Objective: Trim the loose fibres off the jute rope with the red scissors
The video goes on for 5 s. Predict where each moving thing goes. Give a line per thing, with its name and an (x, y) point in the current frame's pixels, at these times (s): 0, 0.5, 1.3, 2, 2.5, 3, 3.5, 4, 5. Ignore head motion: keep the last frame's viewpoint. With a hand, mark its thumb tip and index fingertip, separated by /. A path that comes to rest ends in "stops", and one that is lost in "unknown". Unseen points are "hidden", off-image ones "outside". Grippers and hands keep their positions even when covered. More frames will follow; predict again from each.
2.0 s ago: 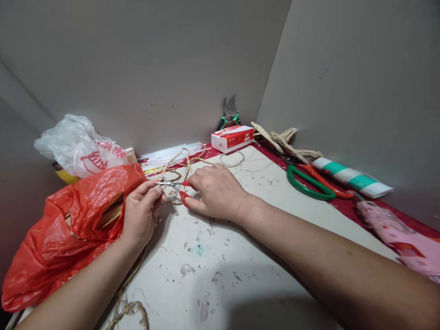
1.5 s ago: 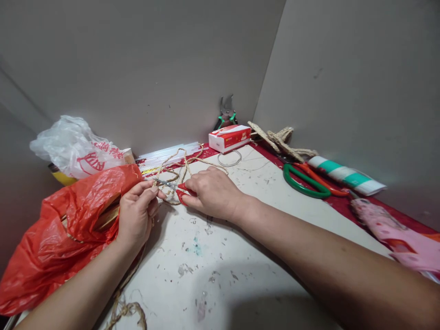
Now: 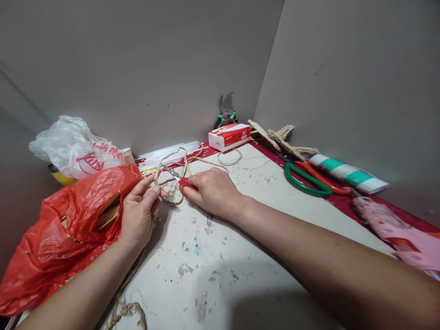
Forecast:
small red-handled scissors: (179, 179) (180, 177) (191, 159) (180, 177) (177, 187) (177, 189) (179, 185) stops
braided jute rope: (156, 185) (159, 185) (182, 194) (162, 186) (160, 188) (158, 186) stops
left hand: (161, 187)/(156, 177) (163, 188)/(162, 178) (183, 198)/(183, 200) (167, 189)/(163, 185) (163, 187)/(161, 183) (161, 187)/(157, 182) (163, 189)/(162, 179) (163, 189)/(161, 177) (163, 188)/(160, 175)
right hand: (184, 187)/(192, 194) (185, 186)/(193, 195) (186, 172)/(196, 181) (185, 188)/(193, 189) (183, 196)/(189, 189) (183, 194)/(193, 199) (184, 194)/(193, 195) (183, 193)/(196, 194) (184, 192)/(194, 199)

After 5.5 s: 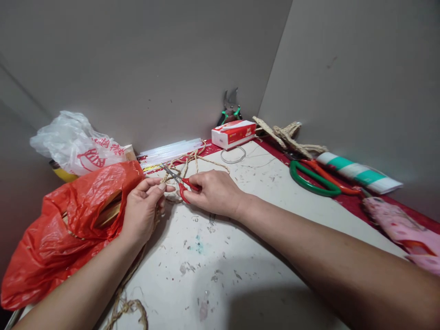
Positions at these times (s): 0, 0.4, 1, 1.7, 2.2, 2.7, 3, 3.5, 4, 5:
small red-handled scissors: (179, 181) (178, 185) (178, 184) (180, 183) (178, 187) (177, 188) (177, 189) (177, 190) (177, 187) (178, 185)
left hand: (168, 185)/(163, 183) (164, 185)/(161, 183) (162, 184)/(157, 181) (162, 183)/(159, 178) (162, 183)/(155, 175) (164, 184)/(154, 173) (163, 185)/(152, 173) (163, 184)/(152, 171) (160, 184)/(147, 170) (160, 183)/(147, 169)

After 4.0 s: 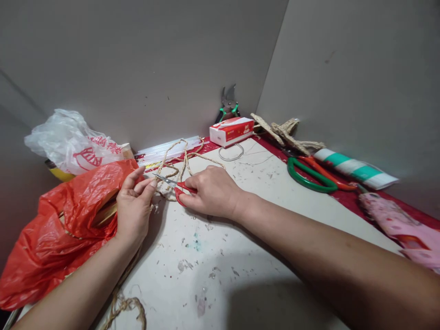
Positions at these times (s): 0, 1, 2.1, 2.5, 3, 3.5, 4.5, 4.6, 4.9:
small red-handled scissors: (175, 185) (175, 183) (197, 146) (229, 114) (250, 101) (208, 126) (184, 163) stops
braided jute rope: (157, 179) (155, 178) (177, 183) (176, 189) (144, 95) (144, 240) (168, 210) (168, 207) (169, 204)
left hand: (157, 182)/(145, 169) (158, 181)/(144, 168) (177, 197)/(178, 195) (176, 210)/(181, 208) (99, 110)/(80, 87) (120, 303)/(126, 260) (168, 211)/(167, 206) (170, 212)/(168, 206) (173, 210)/(170, 207)
right hand: (180, 193)/(192, 196) (181, 192)/(192, 195) (188, 157)/(194, 164) (216, 122)/(219, 131) (232, 109)/(237, 117) (195, 136)/(198, 145) (180, 176)/(183, 180) stops

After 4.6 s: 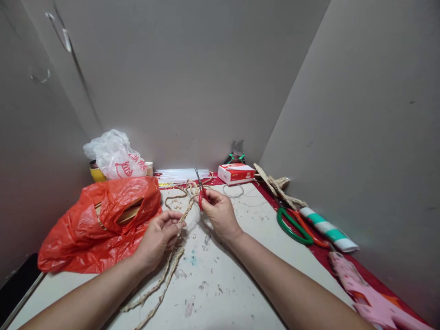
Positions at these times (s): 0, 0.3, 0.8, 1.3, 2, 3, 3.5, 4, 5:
small red-handled scissors: (201, 189) (200, 190) (187, 198) (186, 215) (189, 214) (188, 214) (189, 214) (188, 214) (192, 212)
braided jute rope: (182, 220) (183, 218) (166, 210) (170, 211) (172, 214) (173, 212) (172, 210) stops
left hand: (185, 223)/(181, 219) (187, 223)/(183, 221) (168, 208)/(168, 209) (169, 208)/(171, 204) (174, 211)/(173, 208) (174, 212)/(171, 208) (174, 212)/(171, 207) (176, 213)/(172, 209) (176, 215)/(177, 207)
right hand: (196, 199)/(197, 202) (194, 199)/(197, 203) (186, 205)/(196, 211) (193, 223)/(197, 218) (193, 220)/(198, 215) (193, 222)/(199, 222) (194, 222)/(198, 217) (192, 222)/(199, 217) (196, 220)/(205, 224)

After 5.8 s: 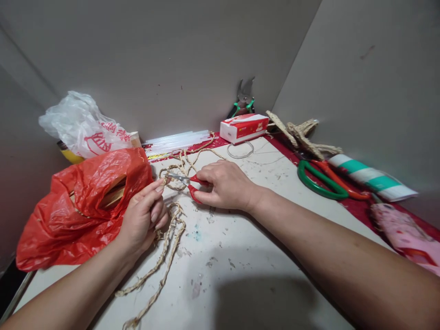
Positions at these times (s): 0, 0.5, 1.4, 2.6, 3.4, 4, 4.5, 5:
right hand: (193, 191)/(205, 192) (193, 193)/(204, 193) (192, 192)/(200, 186) stops

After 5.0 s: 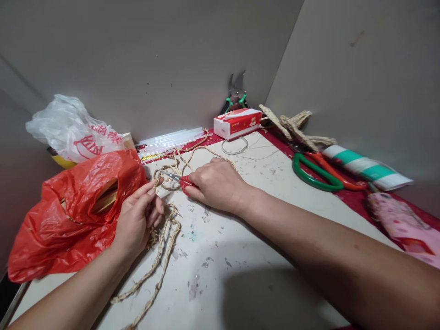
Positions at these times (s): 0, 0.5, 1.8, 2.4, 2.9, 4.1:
small red-handled scissors: (180, 181) (178, 185) (183, 174) (178, 188) (177, 189) (181, 182)

